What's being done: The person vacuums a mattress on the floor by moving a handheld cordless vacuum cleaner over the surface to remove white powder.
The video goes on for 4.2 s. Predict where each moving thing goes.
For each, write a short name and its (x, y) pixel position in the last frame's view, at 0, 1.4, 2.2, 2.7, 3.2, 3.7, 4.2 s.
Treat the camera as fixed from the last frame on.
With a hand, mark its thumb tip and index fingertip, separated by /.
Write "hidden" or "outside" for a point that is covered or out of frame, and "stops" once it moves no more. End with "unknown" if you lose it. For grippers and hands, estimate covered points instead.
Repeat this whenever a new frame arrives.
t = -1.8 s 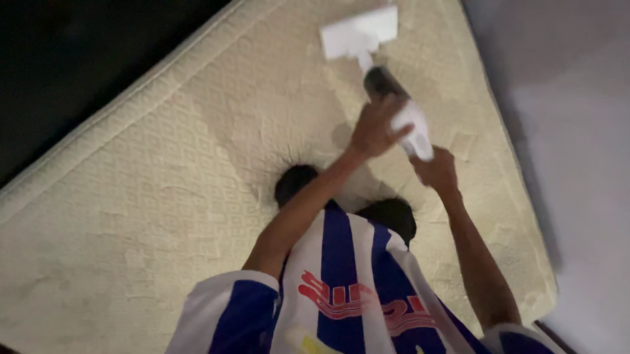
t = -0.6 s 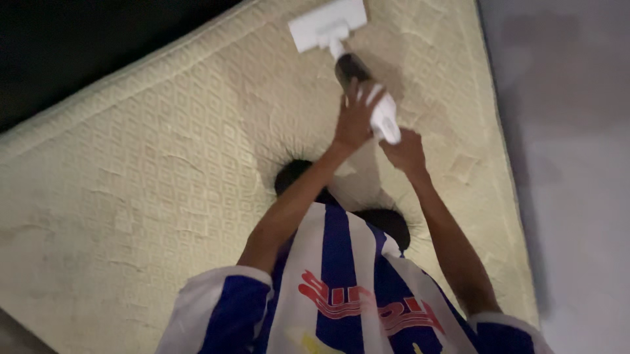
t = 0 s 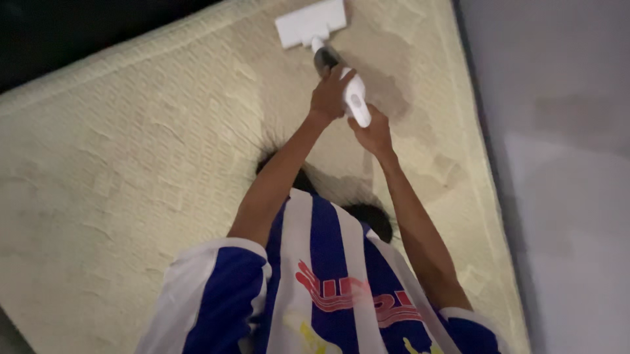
white handheld cordless vacuum cleaner: (338, 71) (355, 205) (228, 91) (236, 120) (270, 201) (280, 219) (253, 167)
left hand: (342, 112)/(354, 71) (368, 230)/(378, 205) (245, 114)/(246, 84) (259, 144)/(258, 118) (278, 223)/(286, 200) (288, 249)/(295, 222) (276, 185)/(272, 162)
right hand: (351, 119)/(356, 105) (382, 254)/(386, 238) (236, 131)/(240, 118) (246, 168)/(256, 158) (282, 246)/(291, 238) (295, 268)/(304, 256) (267, 211)/(270, 202)

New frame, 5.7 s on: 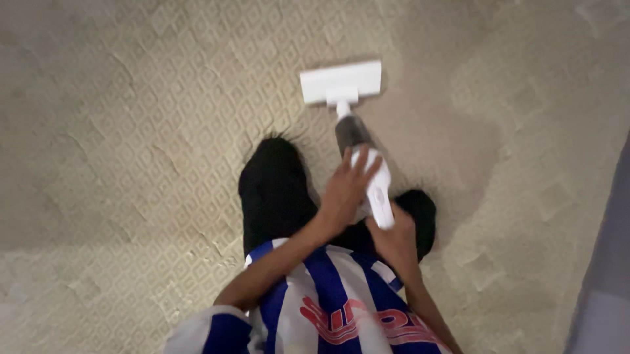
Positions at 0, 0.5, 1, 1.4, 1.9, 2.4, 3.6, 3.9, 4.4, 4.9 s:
white handheld cordless vacuum cleaner: (360, 148) (337, 120) outside outside (319, 57) (308, 99) outside (249, 50) (240, 126) (227, 33)
left hand: (361, 193)/(380, 158) (337, 158)/(354, 124) (313, 4)/outside outside (312, 50)/(324, 65) (296, 85)/(315, 96) outside/(276, 4) (245, 66)/(281, 77) (237, 138)/(273, 144) (222, 47)/(256, 59)
right hand: (370, 217)/(375, 207) (346, 188)/(352, 176) (302, 11)/(302, 12) outside (319, 129)/(324, 127) (312, 165)/(318, 162) (252, 33)/(257, 38) (255, 112)/(259, 115) (242, 193)/(242, 187) (229, 89)/(233, 93)

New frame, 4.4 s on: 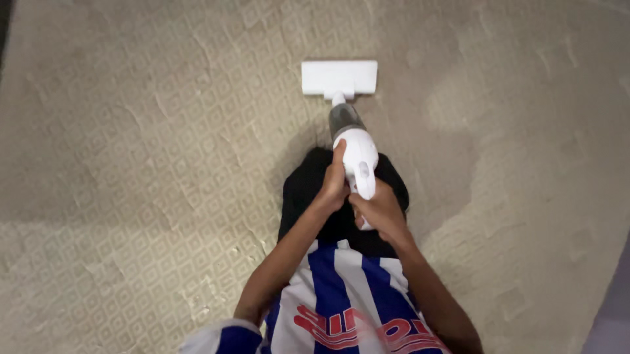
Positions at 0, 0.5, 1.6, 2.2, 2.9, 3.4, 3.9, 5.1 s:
white handheld cordless vacuum cleaner: (350, 132) (355, 41) outside (268, 71) outside outside outside (247, 36)
left hand: (341, 142)/(363, 152) (345, 53)/(359, 68) outside (255, 68)/(285, 108) outside/(281, 40) outside outside (247, 49)/(269, 74)
right hand: (353, 198)/(351, 192) (356, 95)/(357, 99) outside (246, 120)/(253, 124) (228, 5)/(232, 16) outside outside (218, 77)/(233, 79)

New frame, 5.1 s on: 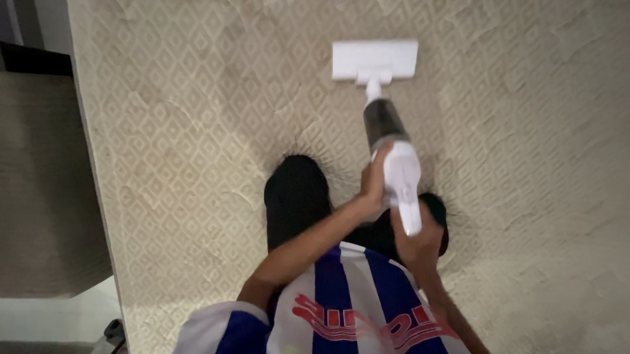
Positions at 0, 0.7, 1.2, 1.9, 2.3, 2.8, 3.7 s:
white handheld cordless vacuum cleaner: (390, 140) (405, 7) (381, 29) (372, 197) (340, 163) (252, 19) (291, 89)
left hand: (387, 149)/(398, 156) outside (366, 20)/(385, 20) (367, 203)/(385, 202) (338, 168)/(357, 168) (236, 7)/(262, 12) (290, 90)/(315, 96)
right hand: (393, 208)/(402, 201) (398, 13)/(400, 21) (391, 85)/(393, 86) (394, 261)/(401, 244) (362, 224)/(369, 207) (248, 62)/(253, 52) (320, 141)/(324, 133)

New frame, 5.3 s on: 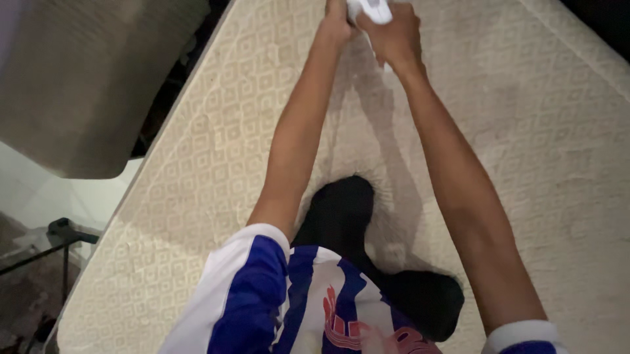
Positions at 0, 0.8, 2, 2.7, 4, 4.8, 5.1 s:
white handheld cordless vacuum cleaner: (368, 10) (426, 164) outside (454, 97) (521, 83) (508, 155) (463, 255)
left hand: outside (421, 167)/(427, 180) unknown
right hand: (359, 16)/(369, 18) (439, 232)/(443, 229) outside (464, 144)/(459, 147) (506, 124)/(499, 125) (492, 207)/(483, 206) (445, 307)/(439, 308)

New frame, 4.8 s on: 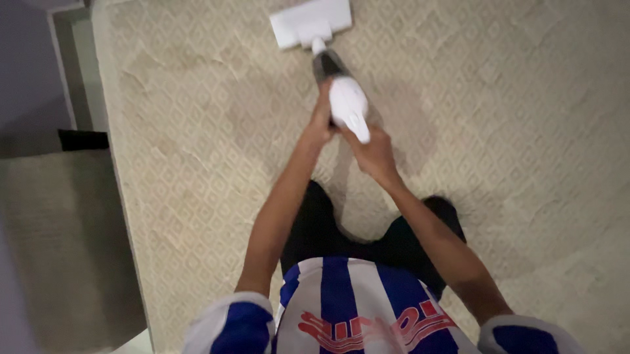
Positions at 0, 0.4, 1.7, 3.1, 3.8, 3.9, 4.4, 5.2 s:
white handheld cordless vacuum cleaner: (339, 81) (386, 178) (406, 56) (477, 200) (465, 22) (468, 14) (496, 86) (528, 212)
left hand: (328, 81)/(348, 85) (378, 176)/(391, 180) (409, 44)/(407, 40) (514, 223)/(513, 215) (466, 34)/(473, 26) (467, 22)/(473, 14) (509, 100)/(509, 91) (558, 234)/(556, 225)
right hand: (344, 130)/(347, 133) (395, 232)/(397, 236) (401, 79)/(401, 101) (497, 260)/(492, 262) (465, 81)/(465, 78) (464, 74)/(465, 72) (498, 145)/(498, 147) (537, 279)/(544, 271)

